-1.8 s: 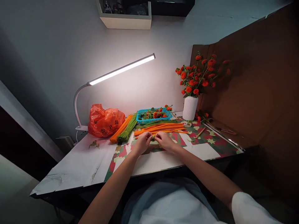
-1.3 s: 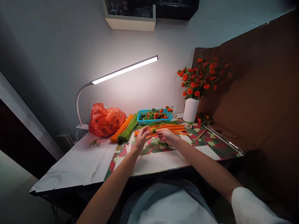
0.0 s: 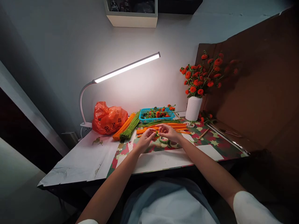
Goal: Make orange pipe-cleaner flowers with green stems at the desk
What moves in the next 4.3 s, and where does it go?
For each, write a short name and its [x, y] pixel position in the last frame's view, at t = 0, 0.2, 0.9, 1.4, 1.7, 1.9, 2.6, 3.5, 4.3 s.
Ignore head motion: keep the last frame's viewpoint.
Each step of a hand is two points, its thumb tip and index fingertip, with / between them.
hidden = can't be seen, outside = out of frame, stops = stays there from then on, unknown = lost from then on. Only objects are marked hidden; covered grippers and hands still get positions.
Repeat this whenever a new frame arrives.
right hand: [158, 134]/[157, 131] [157, 134]/[157, 134] [157, 132]/[160, 136] [159, 130]/[158, 131] [158, 133]/[156, 133] [158, 133]/[156, 134] [158, 132]/[157, 134] [157, 132]/[158, 133] [158, 134]/[160, 132]

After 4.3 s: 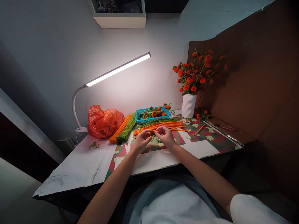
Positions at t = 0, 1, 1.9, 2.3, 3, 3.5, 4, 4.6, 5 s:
left hand: [154, 136]/[154, 132] [153, 134]/[152, 134] [153, 133]/[154, 131] [152, 132]/[154, 132] [152, 132]/[150, 137] [150, 129]/[151, 135] [153, 132]/[152, 135] stops
right hand: [155, 133]/[156, 132] [155, 135]/[160, 139] [155, 136]/[158, 141] [156, 135]/[156, 138] [152, 139]/[153, 142] [151, 139]/[152, 141] [152, 137]/[153, 138] [152, 138]/[152, 139] [153, 140]/[153, 141]

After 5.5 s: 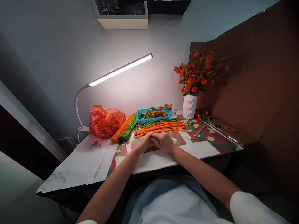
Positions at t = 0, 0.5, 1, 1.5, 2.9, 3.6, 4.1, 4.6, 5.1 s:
left hand: [154, 132]/[153, 136] [151, 129]/[153, 134] [152, 132]/[153, 133] [153, 132]/[154, 130] [151, 137]/[150, 137] [159, 141]/[157, 142] [154, 144]/[153, 142] [149, 142]/[152, 142] [147, 139]/[148, 136]
right hand: [152, 140]/[153, 141] [154, 138]/[149, 134] [154, 138]/[150, 134] [156, 134]/[154, 132] [165, 136]/[165, 136] [157, 144]/[159, 142] [167, 140]/[166, 141] [162, 137]/[160, 136] [152, 139]/[152, 139]

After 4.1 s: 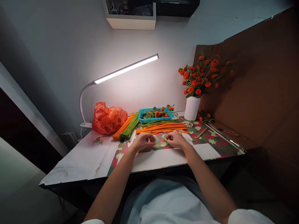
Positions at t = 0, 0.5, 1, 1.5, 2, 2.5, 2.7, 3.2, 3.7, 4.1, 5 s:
small orange pipe-cleaner flower with green stem: [149, 140] [149, 140] [151, 138] [151, 137] [152, 138] [153, 139] [154, 139] stops
left hand: [155, 144]/[154, 142] [150, 141]/[153, 142] [149, 138]/[150, 136] [153, 139]/[151, 137] [149, 139]/[152, 137] [155, 142]/[155, 137] [154, 138]/[155, 138] [154, 137]/[153, 137] [153, 137]/[151, 138] [154, 138]/[153, 138] [156, 136]/[152, 137]
right hand: [168, 141]/[167, 142] [163, 137]/[161, 136] [154, 139]/[153, 139] [154, 138]/[152, 137] [154, 137]/[154, 137] [154, 137]/[153, 138] [155, 138]/[154, 138] [155, 137]/[155, 136] [155, 137]/[155, 138] stops

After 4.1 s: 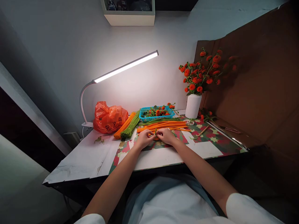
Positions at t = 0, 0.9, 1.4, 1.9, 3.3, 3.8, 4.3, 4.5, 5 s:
left hand: [155, 136]/[154, 136] [157, 135]/[153, 135] [156, 133]/[153, 134] [156, 133]/[156, 135] [154, 137]/[154, 136] [158, 136]/[155, 130] stops

